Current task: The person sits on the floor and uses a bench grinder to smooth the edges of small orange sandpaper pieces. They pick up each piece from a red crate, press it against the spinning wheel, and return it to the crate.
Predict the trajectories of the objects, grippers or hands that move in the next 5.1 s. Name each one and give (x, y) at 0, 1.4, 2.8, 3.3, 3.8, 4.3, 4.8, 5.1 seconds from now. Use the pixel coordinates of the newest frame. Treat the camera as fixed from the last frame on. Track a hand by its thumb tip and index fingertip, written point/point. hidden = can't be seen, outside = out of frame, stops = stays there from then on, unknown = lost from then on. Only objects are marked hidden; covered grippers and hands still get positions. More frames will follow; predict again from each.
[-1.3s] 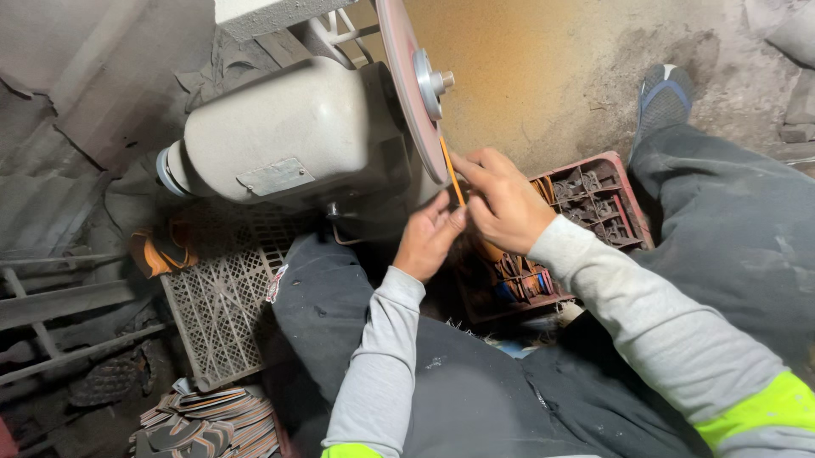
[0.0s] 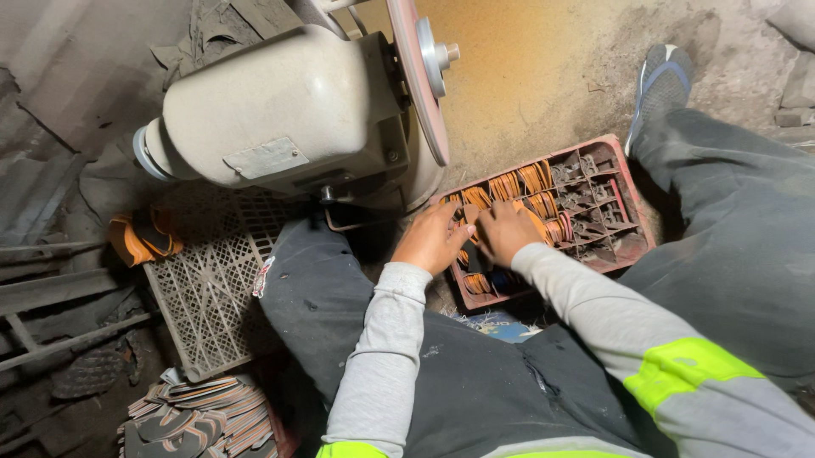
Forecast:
orange curved sandpaper piece: hidden (448, 138) (471, 178) (448, 148) (466, 155) (475, 189) (493, 198) (486, 185)
left hand: (472, 226)/(456, 200) (461, 175)/(468, 165) (474, 217)/(463, 196) (463, 189)/(466, 171) (477, 196)/(478, 176) (479, 223)/(464, 200) (492, 228)/(468, 191) (497, 222)/(470, 183)
right hand: (487, 244)/(487, 218) (474, 158)/(451, 111) (508, 191)/(480, 167) (479, 179)/(451, 133) (497, 178)/(469, 135) (503, 211)/(475, 183) (512, 194)/(492, 168) (507, 153)/(493, 157)

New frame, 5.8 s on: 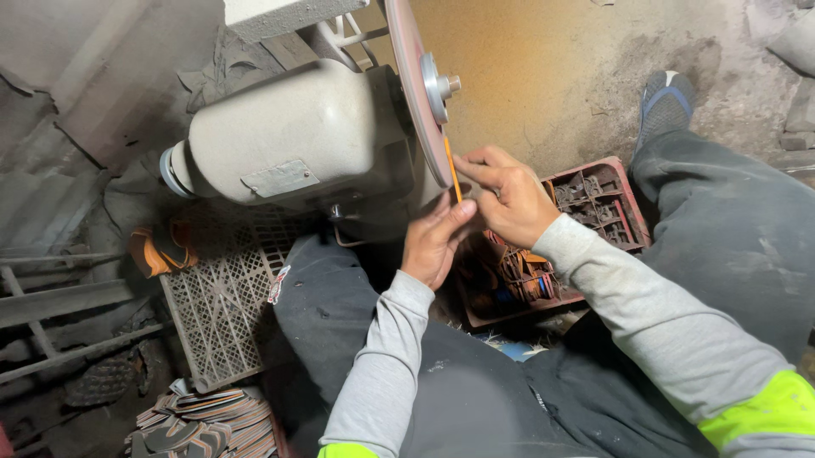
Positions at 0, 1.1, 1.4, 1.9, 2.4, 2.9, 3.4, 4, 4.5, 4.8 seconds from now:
orange curved sandpaper piece: (452, 169) (458, 209) (447, 174) (482, 201) (524, 231) (528, 237) (532, 244) stops
orange curved piece with brown back: hidden hidden hidden hidden (482, 241) (486, 241) (488, 221) (490, 194) (463, 169) (453, 160)
left hand: (466, 206)/(469, 187) (482, 238)/(463, 209) (464, 209)/(465, 181) (484, 232)/(497, 231) (475, 240)/(465, 220) (475, 240)/(462, 220) (473, 242)/(462, 222) (491, 234)/(481, 199) (475, 213)/(470, 182) (465, 198)/(464, 175)
right hand: (491, 194)/(456, 162) (503, 211)/(478, 196) (476, 189)/(455, 157) (500, 208)/(492, 205) (537, 229)/(534, 217) (522, 236)/(522, 220) (493, 265)/(487, 238) (495, 223)/(498, 174) (476, 199)/(466, 151) (473, 185)/(452, 138)

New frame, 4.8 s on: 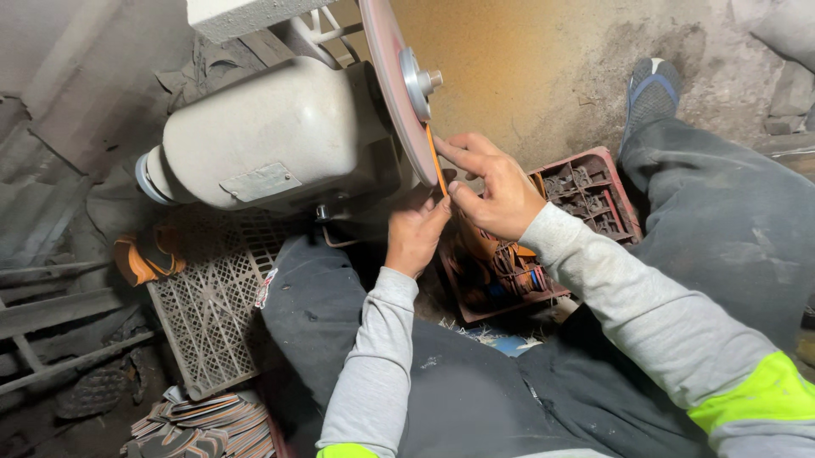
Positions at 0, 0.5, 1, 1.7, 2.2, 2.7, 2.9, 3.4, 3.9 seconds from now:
orange curved piece with brown back: (437, 162) (451, 181) (437, 161) (437, 159) (466, 213) (484, 212) (474, 206) (435, 151) (454, 186)
left hand: (451, 199)/(450, 176) (467, 217)/(461, 190) (453, 200)/(454, 178) (450, 196)/(450, 181) (478, 250)/(466, 229) (483, 235)/(456, 193) (472, 225)/(463, 198) (448, 176)/(462, 168) (460, 213)/(453, 199)
right hand: (457, 188)/(435, 140) (474, 206)/(454, 171) (462, 188)/(439, 154) (460, 181)/(435, 142) (480, 239)/(465, 210) (507, 222)/(485, 196) (493, 193)/(486, 175) (466, 166)/(438, 134) (481, 195)/(458, 186)

